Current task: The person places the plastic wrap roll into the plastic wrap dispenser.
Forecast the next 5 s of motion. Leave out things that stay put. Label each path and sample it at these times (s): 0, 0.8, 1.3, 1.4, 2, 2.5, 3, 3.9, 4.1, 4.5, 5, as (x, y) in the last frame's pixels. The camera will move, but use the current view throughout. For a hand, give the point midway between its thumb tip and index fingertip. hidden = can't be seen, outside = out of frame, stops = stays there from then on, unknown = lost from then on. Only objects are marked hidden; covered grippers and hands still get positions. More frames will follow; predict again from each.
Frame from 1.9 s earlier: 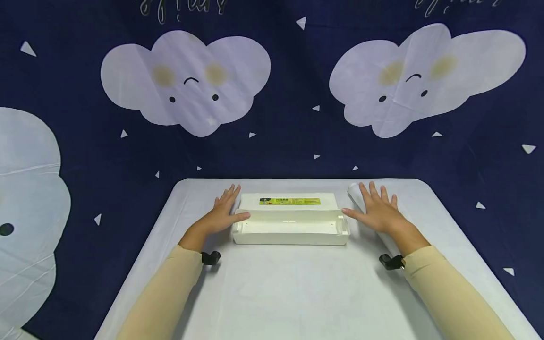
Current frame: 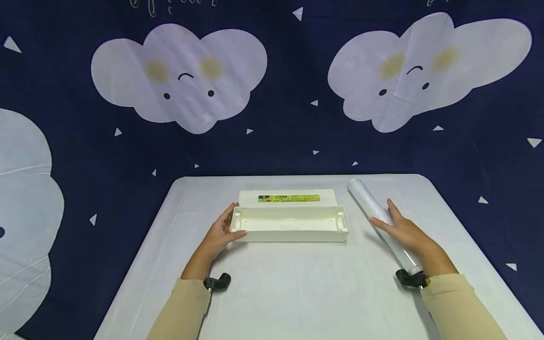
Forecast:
plastic wrap roll: (384, 224) (384, 224) (382, 226) (383, 225) (382, 224) (381, 218) (373, 211) (352, 201) (349, 200) (344, 199) (339, 199)
right hand: (383, 210) (382, 218) (381, 219) (381, 219) (382, 218) (381, 213) (374, 206) (353, 197) (350, 196) (343, 195) (338, 195)

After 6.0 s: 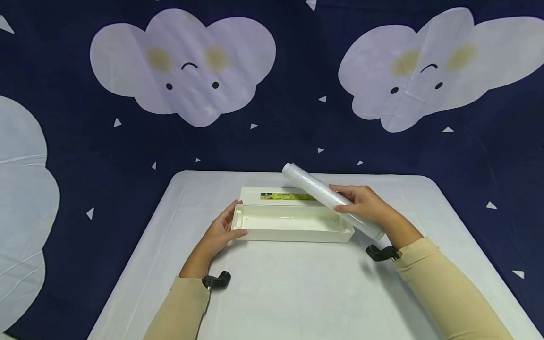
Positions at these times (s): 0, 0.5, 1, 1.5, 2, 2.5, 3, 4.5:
plastic wrap roll: (334, 201) (329, 202) (324, 203) (321, 203) (318, 205) (313, 206) (310, 207) (305, 207)
right hand: (332, 198) (327, 199) (323, 200) (320, 200) (317, 203) (314, 205) (311, 207) (309, 209)

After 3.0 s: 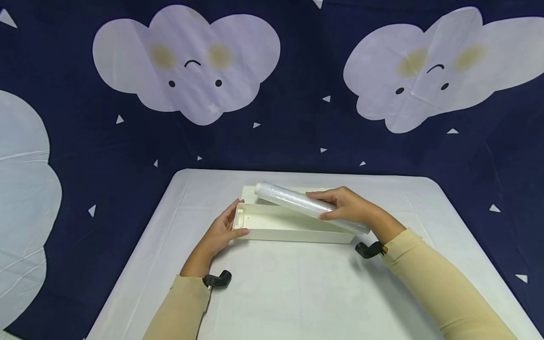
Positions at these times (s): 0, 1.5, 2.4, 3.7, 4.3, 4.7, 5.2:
plastic wrap roll: (313, 208) (308, 208) (305, 209) (299, 217) stops
right hand: (313, 207) (311, 210) (308, 210) (301, 218) (297, 220) stops

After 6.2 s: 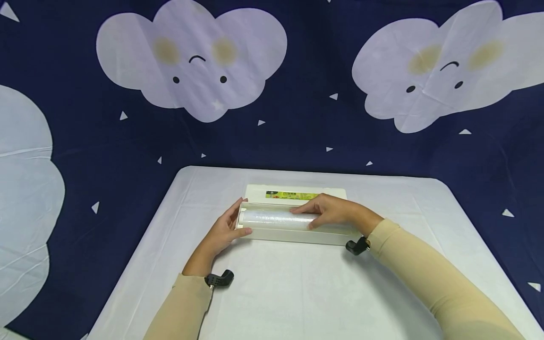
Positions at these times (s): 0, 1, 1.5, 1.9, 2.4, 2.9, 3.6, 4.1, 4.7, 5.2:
right hand: (300, 222) (302, 222) (305, 221) (312, 220) (321, 218) (331, 218) (345, 217) (354, 215) (355, 221) (354, 222)

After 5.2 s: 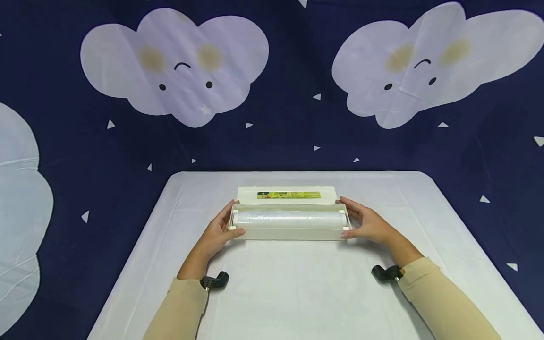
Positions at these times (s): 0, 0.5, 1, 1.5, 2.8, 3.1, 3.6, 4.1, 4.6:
left hand: (239, 215) (240, 215) (240, 215) (229, 201) (251, 194) (252, 195) (250, 195) (247, 194) (245, 194)

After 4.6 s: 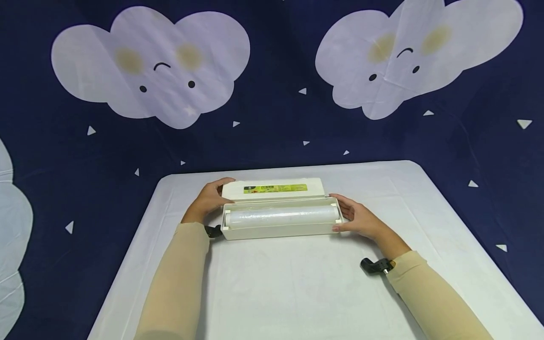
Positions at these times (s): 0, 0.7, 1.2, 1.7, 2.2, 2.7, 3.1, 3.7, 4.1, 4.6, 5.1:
white dispenser lid with yellow-green label: (274, 189) (271, 181) (272, 177) (272, 177) (272, 179) (276, 187) (281, 195) (281, 199) stops
left hand: (236, 193) (232, 189) (232, 185) (230, 185) (228, 188) (230, 192) (233, 198) (233, 202) stops

